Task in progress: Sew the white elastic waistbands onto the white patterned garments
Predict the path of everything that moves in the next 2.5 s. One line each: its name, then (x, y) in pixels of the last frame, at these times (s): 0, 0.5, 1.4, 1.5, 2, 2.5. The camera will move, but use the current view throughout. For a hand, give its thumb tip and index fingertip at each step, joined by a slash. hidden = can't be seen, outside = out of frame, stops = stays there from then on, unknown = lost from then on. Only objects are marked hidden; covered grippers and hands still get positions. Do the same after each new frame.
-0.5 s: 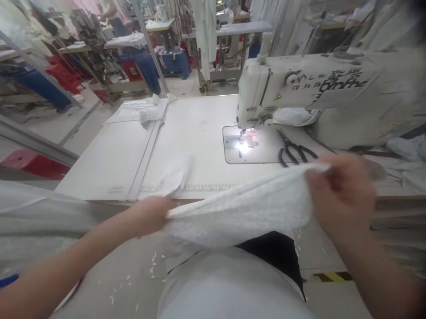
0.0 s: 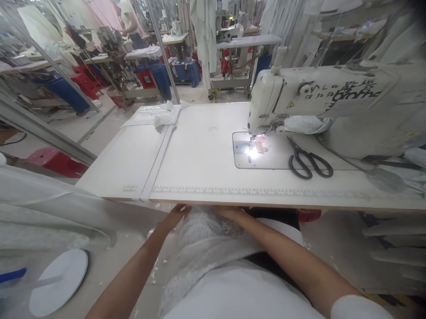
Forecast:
white patterned garment: (223, 236) (208, 250) (208, 250) (208, 250) (208, 250) hidden
white patterned garment: hidden (179, 206) (219, 195) (226, 192) (229, 180) (238, 168)
white elastic waistband: (280, 229) (280, 229) (280, 229) (280, 229) (296, 227) (279, 218)

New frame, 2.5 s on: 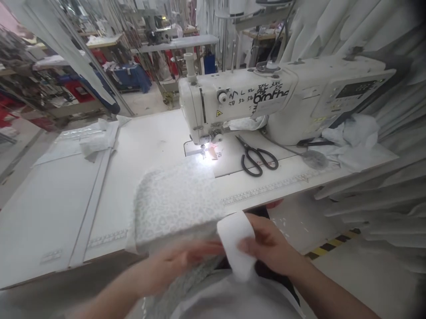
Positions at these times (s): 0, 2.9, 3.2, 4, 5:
white patterned garment: (178, 204) (170, 206) (170, 206) (168, 197) (175, 189)
white elastic waistband: (237, 241) (211, 210) (211, 207) (212, 205) (209, 196)
left hand: (185, 234)/(214, 237) (202, 175)/(204, 166) (201, 169)/(204, 161) (205, 189)/(206, 175) (200, 184)/(199, 170)
right hand: (235, 246)/(230, 243) (215, 243)/(213, 247) (215, 237)/(212, 241) (217, 239)/(215, 243) (226, 238)/(228, 247)

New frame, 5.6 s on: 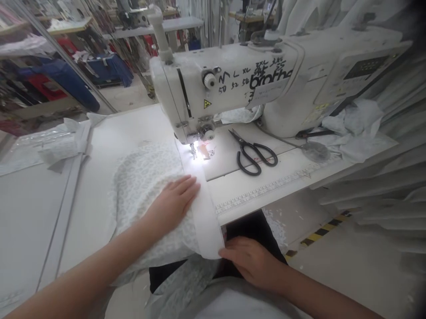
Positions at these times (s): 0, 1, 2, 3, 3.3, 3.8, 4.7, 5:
white patterned garment: (156, 202) (145, 203) (152, 193) (153, 193) (146, 190) (145, 185) (142, 167) (139, 159)
white elastic waistband: (203, 202) (197, 198) (202, 191) (204, 190) (203, 196) (198, 193) (183, 157) (179, 148)
left hand: (194, 197)/(201, 187) (184, 158)/(182, 151) (215, 255)/(224, 248) (225, 257)/(233, 255) (193, 218)/(197, 209) (191, 219)/(197, 194) (191, 188)/(195, 177) (187, 178)/(193, 168)
right hand: (233, 258)/(218, 257) (202, 183)/(202, 194) (225, 253)/(229, 259) (239, 247)/(230, 244) (229, 250)/(226, 252) (224, 243)/(218, 251) (202, 177)/(201, 185) (198, 166)/(199, 174)

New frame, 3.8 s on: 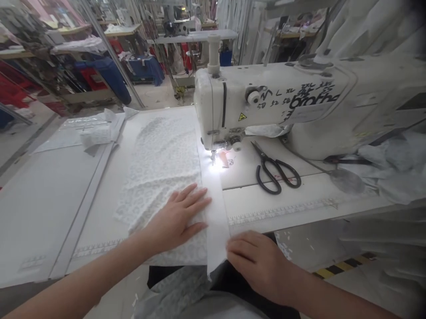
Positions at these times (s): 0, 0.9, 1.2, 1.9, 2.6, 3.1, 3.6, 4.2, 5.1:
white patterned garment: (166, 182) (166, 164) (164, 156) (165, 145) (162, 143) (154, 143) (95, 181) (102, 178) (129, 158)
white elastic waistband: (214, 199) (205, 161) (202, 151) (198, 139) (196, 133) (193, 130) (99, 203) (102, 211) (126, 179)
left hand: (203, 225)/(212, 201) (207, 193)/(213, 182) (205, 182)/(212, 173) (203, 175)/(213, 167) (203, 168)/(211, 162) (199, 156)/(207, 161) unknown
right hand: (236, 259)/(228, 265) (220, 184)/(218, 192) (218, 173)/(217, 180) (219, 169)/(214, 171) (221, 167)/(219, 169) (220, 165)/(216, 168) (164, 182)/(164, 160) (202, 204)/(200, 182) (215, 183)/(214, 169)

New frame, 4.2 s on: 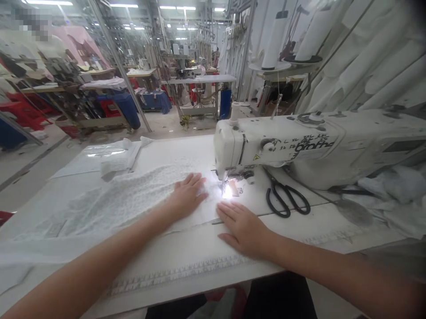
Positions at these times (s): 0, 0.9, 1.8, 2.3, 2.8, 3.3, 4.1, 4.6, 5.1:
black scissors: (283, 194) (283, 194) (283, 194) (283, 194) (282, 193) (264, 234) (248, 288) (265, 297) (248, 271)
white patterned garment: (126, 206) (154, 186) (153, 184) (150, 183) (140, 186) (131, 200) (99, 253) (111, 248) (111, 244)
white elastic waistband: (123, 241) (149, 207) (149, 206) (142, 204) (135, 205) (121, 225) (65, 303) (73, 297) (76, 286)
left hand: (205, 193)/(205, 180) (220, 198)/(226, 193) (219, 200)/(228, 198) (217, 188)/(224, 188) (218, 178)/(225, 180) unknown
right hand: (220, 234)/(216, 210) (231, 211)/(229, 197) (232, 215)/(229, 199) (240, 208)/(234, 198) (287, 202)/(291, 197) (267, 260)/(271, 245) outside/(259, 295) (249, 301)/(267, 309) (248, 295)/(261, 276)

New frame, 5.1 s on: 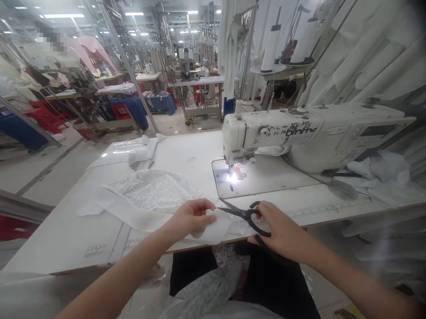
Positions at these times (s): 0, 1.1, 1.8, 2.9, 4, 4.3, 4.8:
black scissors: (250, 216) (260, 229) (289, 179) stops
white patterned garment: (156, 197) (162, 195) (168, 197) (182, 215) (176, 231) (182, 234) (185, 242)
white elastic waistband: (140, 217) (146, 216) (158, 217) (165, 240) (148, 242) (152, 248) (154, 258)
left hand: (217, 216)/(213, 212) (218, 222)/(217, 221) (220, 223)/(220, 200) (235, 231)/(241, 224) (213, 234)/(212, 230) (217, 236)/(216, 238) (233, 264)/(228, 243)
right hand: (250, 235)/(259, 224) (258, 236)/(276, 234) (232, 221)/(233, 222) (244, 230)/(250, 228) unknown

